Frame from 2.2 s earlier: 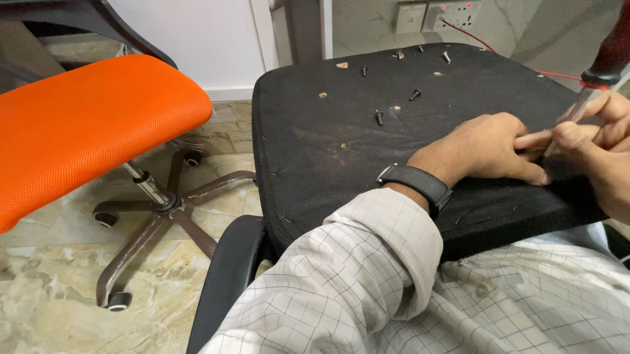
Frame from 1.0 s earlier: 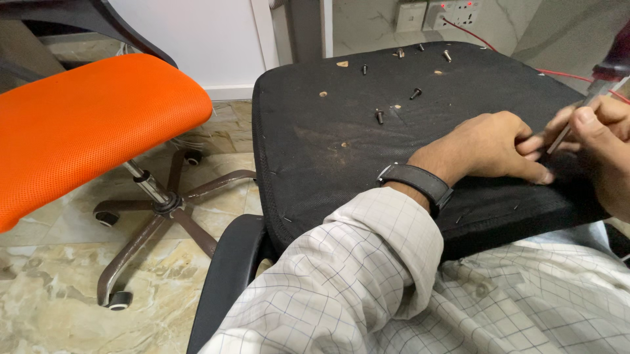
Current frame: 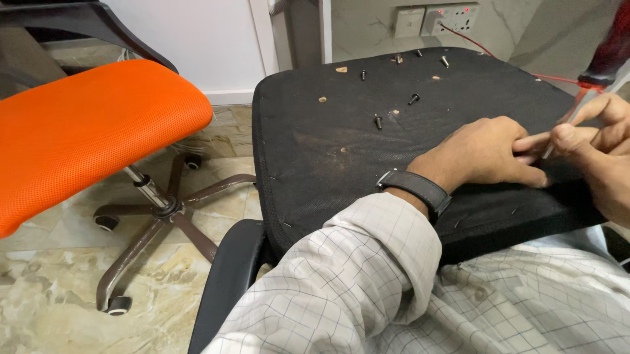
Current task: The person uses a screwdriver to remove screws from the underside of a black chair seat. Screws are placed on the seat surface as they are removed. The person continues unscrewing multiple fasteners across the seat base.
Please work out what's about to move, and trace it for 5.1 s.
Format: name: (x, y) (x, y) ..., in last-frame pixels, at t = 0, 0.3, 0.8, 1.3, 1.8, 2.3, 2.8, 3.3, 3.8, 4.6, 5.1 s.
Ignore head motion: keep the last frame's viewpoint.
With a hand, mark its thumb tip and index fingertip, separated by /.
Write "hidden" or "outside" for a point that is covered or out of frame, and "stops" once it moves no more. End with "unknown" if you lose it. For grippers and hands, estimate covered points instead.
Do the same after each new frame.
red-handled screwdriver: (591, 87) (589, 85) (581, 83) (598, 83) (607, 92) (609, 99) (601, 113) (586, 116) (541, 131) (576, 129) (565, 104)
black screw: hidden hidden hidden (537, 168) (538, 166) (539, 164) (540, 162) (494, 142) (487, 152) (477, 169) hidden
left hand: (540, 186)/(511, 172) (538, 188)/(512, 167) (540, 189)/(513, 172) (538, 186)/(517, 169) (541, 185)/(514, 170) (540, 184)/(521, 171) (541, 175)/(508, 168) (495, 152)/(470, 145) (458, 138)/(460, 129) (468, 164)/(477, 161) (469, 177)/(481, 172)
right hand: (565, 127)/(572, 126) (567, 124)/(563, 134) (562, 128)/(567, 123) (570, 117)/(547, 128) (581, 113)/(565, 134) (576, 125)/(560, 137) (606, 119)/(577, 131) (590, 105)/(576, 127) (517, 115)/(514, 105) (539, 89)/(535, 61) (533, 102)/(525, 80)

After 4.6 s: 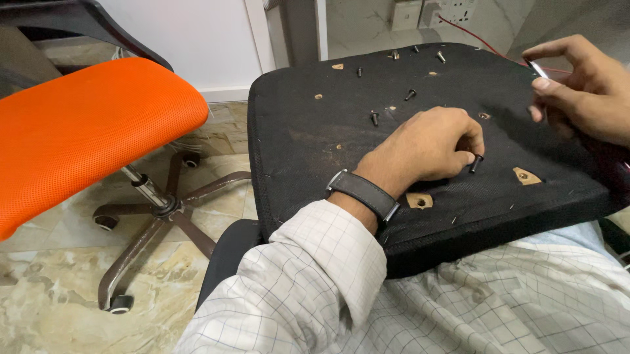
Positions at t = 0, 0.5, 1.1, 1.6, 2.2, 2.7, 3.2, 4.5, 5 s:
red-handled screwdriver: (576, 123) (565, 97) (517, 114) (505, 123) (521, 128) (515, 131) (525, 137) stops
black screw: (475, 164) hidden hidden (448, 130) (445, 130) (449, 128) stops
left hand: (467, 159)/(476, 156) (468, 172)/(480, 167) (468, 135)/(448, 126) (454, 142)/(444, 131) (457, 142)/(443, 130) (454, 140)/(444, 128) (455, 144)/(450, 130) (458, 146)/(452, 128) (459, 149)/(452, 130)
right hand: (538, 83)/(534, 54) (533, 96)/(524, 74) (494, 120)/(488, 103) (494, 133)/(494, 119) (485, 141)/(465, 126) (493, 144)/(472, 126) (501, 148)/(469, 130) (506, 145)/(473, 132) (495, 147)/(465, 132)

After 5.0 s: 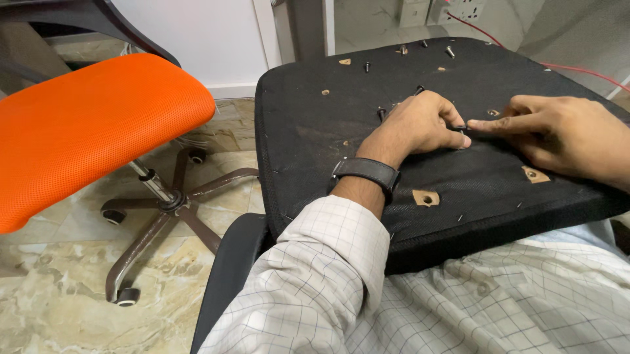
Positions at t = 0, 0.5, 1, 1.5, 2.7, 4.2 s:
right hand: (505, 144)/(474, 129) (508, 148)/(479, 133) (513, 150)/(482, 138) (504, 150)/(480, 140) (511, 154)/(475, 139) (510, 148)/(478, 133)

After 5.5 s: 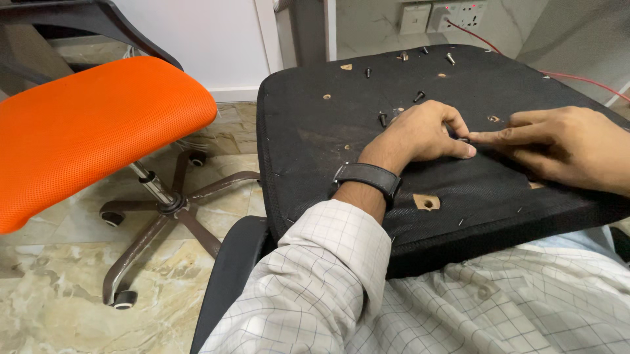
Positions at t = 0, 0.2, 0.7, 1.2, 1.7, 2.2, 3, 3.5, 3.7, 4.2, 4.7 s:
right hand: (512, 156)/(488, 143) (508, 161)/(486, 144) (510, 159)/(478, 142) (502, 158)/(488, 142) (508, 158)/(492, 143) (510, 159)/(479, 143) (500, 160)/(484, 139) (508, 159)/(490, 144) (502, 156)/(485, 140) (510, 157)/(477, 139) (509, 160)/(478, 143)

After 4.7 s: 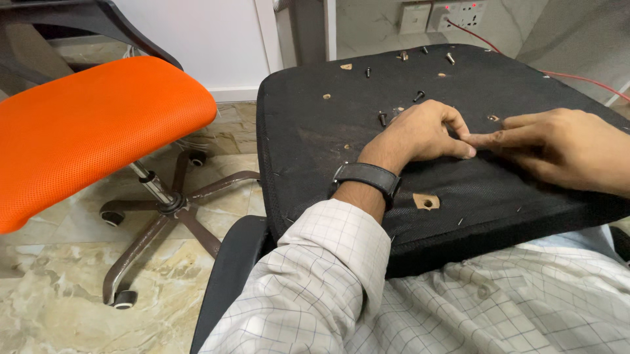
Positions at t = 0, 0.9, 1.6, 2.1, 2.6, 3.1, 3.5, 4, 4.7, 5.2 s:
red-handled screwdriver: (534, 150) (533, 148) (539, 150) (543, 149) (543, 150) (544, 153) (544, 146) (543, 158) (547, 161) (548, 161)
left hand: (470, 158)/(463, 138) (473, 158)/(464, 138) (472, 159)/(466, 138) (471, 158)/(466, 139) (477, 151)/(470, 140) (466, 148)/(473, 138) (462, 147)/(471, 137) (463, 156)/(479, 144) (464, 160)/(470, 143) (471, 163)/(472, 146)
right hand: (509, 159)/(478, 142) (513, 156)/(481, 140) (518, 158)/(491, 146) (522, 158)/(491, 146) (523, 162)/(498, 147) (521, 162)/(488, 146) (521, 158)/(494, 144) (519, 166)/(482, 149) (523, 170)/(492, 152) (534, 169)/(498, 156)

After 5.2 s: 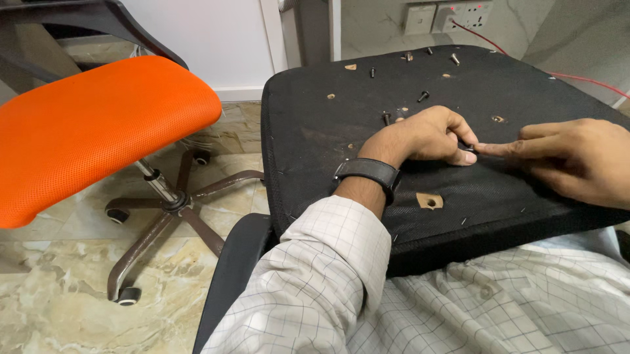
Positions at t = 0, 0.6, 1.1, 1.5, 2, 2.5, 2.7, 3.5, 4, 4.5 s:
red-handled screwdriver: (553, 161) (589, 100) (600, 111) (585, 131) (592, 128) (598, 119) (603, 99) (584, 116) (574, 132) (550, 150)
black screw: (467, 148) (499, 140) (538, 111) (537, 110) (536, 110) (535, 110) (551, 81) (520, 99) stops
black screw: (422, 96) (422, 96) (422, 96) (422, 96) (422, 96) (422, 96) (422, 96) hidden hidden (466, 133)
left hand: (476, 162)/(476, 145) (505, 154)/(501, 137) (541, 137)/(528, 124) (530, 148)/(536, 130) (531, 147)/(534, 130) (540, 134)/(537, 119) (558, 130)/(556, 115) (438, 98)/(436, 89) (479, 138)/(475, 131) (469, 149)/(470, 128)
right hand: (539, 169)/(502, 156) (569, 102)/(544, 88) (607, 135)/(537, 106) (571, 140)/(542, 129) (559, 136)/(539, 126) (569, 122)/(545, 111) (578, 97)/(563, 87) (557, 120)/(548, 115) (553, 139)/(539, 125) (532, 161)/(506, 138)

